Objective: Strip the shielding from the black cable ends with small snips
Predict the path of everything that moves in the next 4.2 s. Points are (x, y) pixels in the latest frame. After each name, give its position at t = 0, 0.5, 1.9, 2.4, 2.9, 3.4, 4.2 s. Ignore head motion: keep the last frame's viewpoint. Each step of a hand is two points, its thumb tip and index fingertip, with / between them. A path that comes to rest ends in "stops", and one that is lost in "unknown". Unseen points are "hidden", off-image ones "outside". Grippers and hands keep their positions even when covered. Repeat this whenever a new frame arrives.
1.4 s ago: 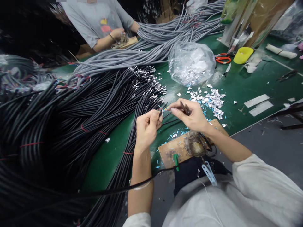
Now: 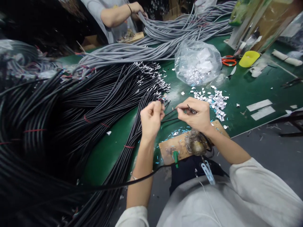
small dark snips: (188, 110) hidden (185, 109) (188, 102) (184, 110) (185, 109) (181, 113)
black cable: hidden (162, 110) (163, 107) (164, 106) (167, 109) (167, 108) (173, 111)
left hand: (161, 102)/(165, 111) (163, 111)/(163, 109) (168, 108)/(168, 105) (161, 105)/(165, 115) (163, 107)/(166, 120) (166, 106)/(171, 116) (171, 112)/(175, 114)
right hand: (178, 108)/(176, 111) (175, 119)/(165, 110) (176, 108)/(170, 98) (180, 102)/(175, 95) (175, 109)/(170, 105) (176, 107)/(171, 106) (179, 109)/(178, 111)

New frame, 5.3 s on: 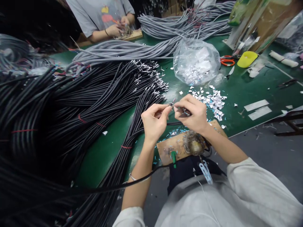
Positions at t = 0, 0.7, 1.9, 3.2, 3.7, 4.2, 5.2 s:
small dark snips: (186, 112) (191, 103) (188, 99) (184, 109) (185, 109) (185, 109) (194, 102)
black cable: (169, 107) (169, 106) (171, 111) (162, 109) (167, 109) (165, 107) (170, 108)
left hand: (173, 107)/(171, 108) (171, 106)/(171, 107) (174, 112)/(171, 113) (166, 110)/(165, 110) (165, 110)/(167, 110) (165, 109)/(165, 109) (172, 110)/(171, 111)
right hand: (175, 110)/(173, 108) (175, 104)/(174, 99) (174, 106)/(179, 107) (173, 107)/(167, 107) (176, 105)/(170, 105) (175, 106)/(169, 106) (174, 104)/(176, 104)

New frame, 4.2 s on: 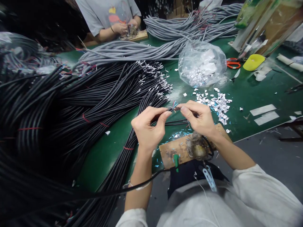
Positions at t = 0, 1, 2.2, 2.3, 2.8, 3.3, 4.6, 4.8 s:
small dark snips: (190, 112) (200, 106) (203, 102) (202, 104) (196, 105) (199, 106) (190, 109) (190, 112)
black cable: (169, 110) (175, 111) (177, 111) (176, 112) (177, 112) (175, 111) (169, 110) (170, 111)
left hand: (169, 112)/(170, 112) (176, 113)/(175, 114) (178, 114)/(176, 116) (178, 114)/(175, 116) (178, 114)/(178, 118) (174, 111)/(176, 118) (168, 112)/(171, 115) (169, 113)/(173, 116)
right hand: (180, 110)/(174, 109) (180, 107)/(181, 107) (179, 110)/(183, 109) (179, 109)/(183, 109) (178, 115)/(183, 113) (182, 106)/(179, 106) (182, 109)/(175, 104) (181, 110)/(173, 108)

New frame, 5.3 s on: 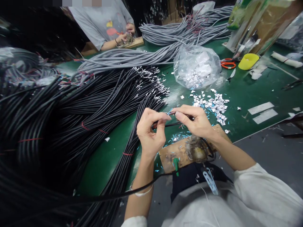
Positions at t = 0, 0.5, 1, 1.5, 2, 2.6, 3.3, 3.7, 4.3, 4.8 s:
small dark snips: (186, 115) (187, 115) (188, 115) (187, 117) (196, 110) (190, 108) (192, 110) (221, 92) (192, 116) (194, 114)
black cable: (166, 115) (166, 114) (167, 115) (166, 117) (174, 115) (173, 116) (173, 116) (171, 117) (171, 114) (173, 115)
left hand: (165, 117)/(170, 120) (167, 117)/(165, 115) (167, 116)/(169, 118) (166, 114)/(169, 125) (175, 118)/(173, 119) (173, 114)/(174, 121) (174, 115)/(174, 123) (171, 114)/(173, 124) (171, 114)/(174, 116) (173, 116)/(176, 120)
right hand: (175, 115)/(168, 114) (176, 114)/(170, 111) (177, 114)/(171, 110) (177, 115)/(171, 112) (174, 115)/(180, 115) (174, 114)/(180, 113) (175, 113)/(178, 114) (199, 91)/(198, 94) (177, 114)/(176, 112) (177, 113)/(177, 110)

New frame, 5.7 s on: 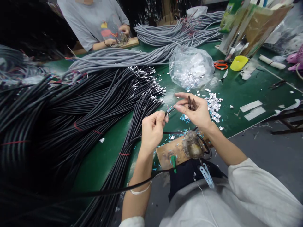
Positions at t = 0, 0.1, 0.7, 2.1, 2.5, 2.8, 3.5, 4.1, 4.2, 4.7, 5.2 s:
small dark snips: (192, 104) (191, 105) (188, 126) (187, 115) (192, 112) (188, 114) (193, 110) (188, 105) (187, 106) (186, 109) (186, 112)
black cable: hidden hidden hidden hidden hidden hidden hidden hidden (153, 109) (163, 109) (165, 109)
left hand: (165, 111)/(167, 124) (166, 111)/(168, 124) (170, 114)/(171, 123) (171, 113)/(170, 114) (169, 113)/(168, 113) (169, 112)/(169, 114) (162, 107)/(166, 110) (155, 115)/(153, 111) (155, 115)/(155, 116) (165, 110)/(166, 108) (165, 112)/(167, 107)
right hand: (174, 108)/(173, 95) (174, 109)/(171, 97) (178, 118)/(171, 106) (175, 116)/(171, 103) (176, 110)/(174, 96) (175, 115)/(170, 103) (180, 108)/(177, 98) (178, 104)/(183, 108) (177, 105)/(181, 109) (173, 108)/(172, 107) (175, 110)/(169, 105)

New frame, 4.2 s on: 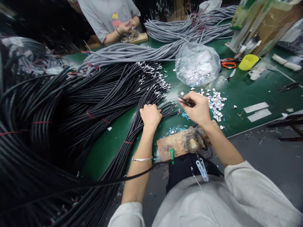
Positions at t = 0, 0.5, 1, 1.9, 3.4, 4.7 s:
small dark snips: (188, 102) (186, 105) (186, 107) (180, 107) (192, 104) (193, 107)
black cable: (156, 103) (165, 103) (167, 103) (165, 104) (172, 107) (170, 105)
left hand: (159, 110)/(158, 111) (167, 104)/(168, 102) (166, 106)/(169, 102) (167, 106)/(166, 105) (174, 106)/(173, 113) (170, 106)/(172, 109)
right hand: (179, 101)/(182, 105) (175, 103)/(173, 102) (176, 105)/(171, 99) (172, 107)/(167, 101) (177, 108)/(179, 106) (176, 105)/(174, 96)

